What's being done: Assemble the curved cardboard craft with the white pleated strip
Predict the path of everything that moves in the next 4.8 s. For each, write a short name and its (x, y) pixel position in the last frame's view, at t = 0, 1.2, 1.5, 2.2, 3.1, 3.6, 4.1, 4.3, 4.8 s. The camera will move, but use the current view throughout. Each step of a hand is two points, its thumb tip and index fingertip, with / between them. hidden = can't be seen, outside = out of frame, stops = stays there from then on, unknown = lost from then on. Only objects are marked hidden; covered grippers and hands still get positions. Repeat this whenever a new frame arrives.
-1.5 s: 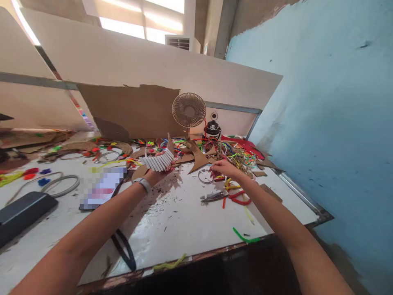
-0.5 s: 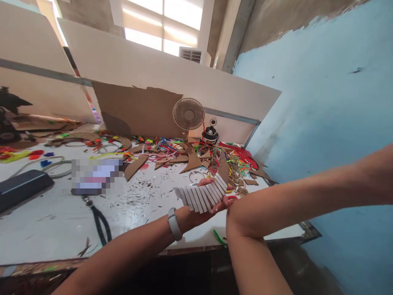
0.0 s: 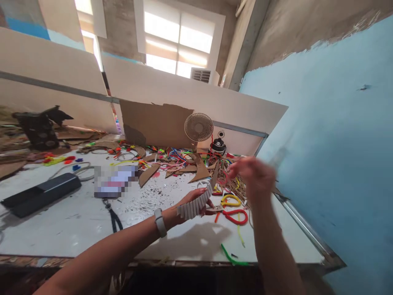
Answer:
curved cardboard piece with white pleated strip: (200, 202) (192, 197) (188, 194) (187, 194) (185, 192) stops
left hand: (205, 189)/(212, 196) (194, 196)/(194, 191) (192, 192)/(193, 186) (192, 195)/(190, 189) (188, 192)/(183, 181) stops
right hand: (227, 170)/(223, 171) (193, 186)/(190, 189) (199, 185)/(193, 182) (195, 187)/(195, 199) (193, 189)/(190, 190) stops

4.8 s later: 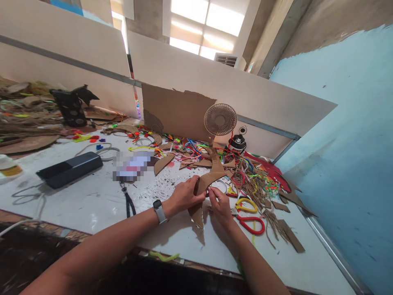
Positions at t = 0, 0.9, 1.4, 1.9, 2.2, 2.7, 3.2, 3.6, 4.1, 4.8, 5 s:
left hand: (206, 192)/(200, 181) (206, 193)/(201, 182) (206, 193)/(201, 182) (206, 194)/(202, 183) (208, 193)/(205, 187) (206, 198)/(204, 190) (205, 192)/(201, 184) stops

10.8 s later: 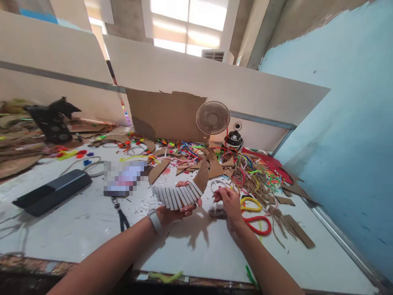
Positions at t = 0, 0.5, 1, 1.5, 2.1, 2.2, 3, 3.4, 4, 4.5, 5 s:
curved cardboard piece with white pleated strip: (186, 194) (203, 200) (202, 206) (202, 195) (201, 201) (199, 198) (201, 197) (199, 194) (203, 198) (202, 197) (200, 195)
left hand: (189, 184)/(197, 199) (207, 195)/(205, 194) (209, 205)/(202, 193) (201, 190)/(192, 173) (203, 192)/(200, 179) (201, 190)/(199, 179) (200, 189)/(198, 176) (203, 190)/(204, 185) (210, 201)/(211, 202) (210, 203)/(210, 199) (206, 200)/(204, 194)
right hand: (219, 186)/(217, 194) (213, 190)/(215, 180) (209, 192)/(214, 182) (203, 201)/(198, 191) (201, 205)/(198, 190) (201, 205)/(200, 188) (198, 206)/(202, 190) (204, 199)/(203, 191) (213, 192)/(211, 196) (213, 191)/(212, 197) (209, 195)/(206, 194)

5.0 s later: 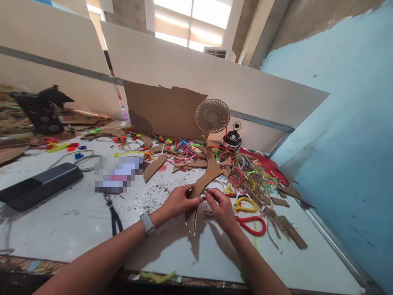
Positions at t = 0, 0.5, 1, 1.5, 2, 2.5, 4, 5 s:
curved cardboard piece with white pleated strip: (196, 193) (197, 194) (196, 194) (198, 194) (185, 194) (184, 191) (201, 194) (197, 197)
left hand: (203, 198)/(201, 192) (202, 200)/(201, 191) (203, 200)/(200, 191) (203, 197)/(201, 193) (186, 182)/(199, 195) (181, 179)/(199, 190) (207, 198)/(206, 194) (204, 205)/(203, 195)
right hand: (207, 194)/(204, 192) (207, 194)/(203, 192) (207, 193)/(203, 193) (209, 192)/(205, 191) (213, 190)/(208, 190) (218, 186)/(213, 189) (209, 193)/(209, 197) (205, 194)/(209, 204)

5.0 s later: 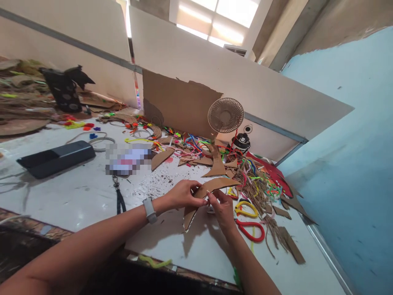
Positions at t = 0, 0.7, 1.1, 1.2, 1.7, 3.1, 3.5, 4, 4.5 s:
left hand: (207, 202)/(206, 193) (205, 193)/(198, 181) (203, 193)/(196, 185) (203, 193)/(196, 186) (204, 194)/(197, 185) (204, 195)/(197, 185) (205, 195)/(197, 185) (204, 195)/(197, 185) (206, 199)/(199, 184)
right hand: (208, 192)/(211, 202) (208, 192)/(205, 192) (207, 193)/(205, 191) (207, 193)/(205, 191) (208, 193)/(205, 193) (209, 193)/(205, 195) (209, 193)/(205, 195) (209, 193)/(205, 197) (211, 196)/(208, 197)

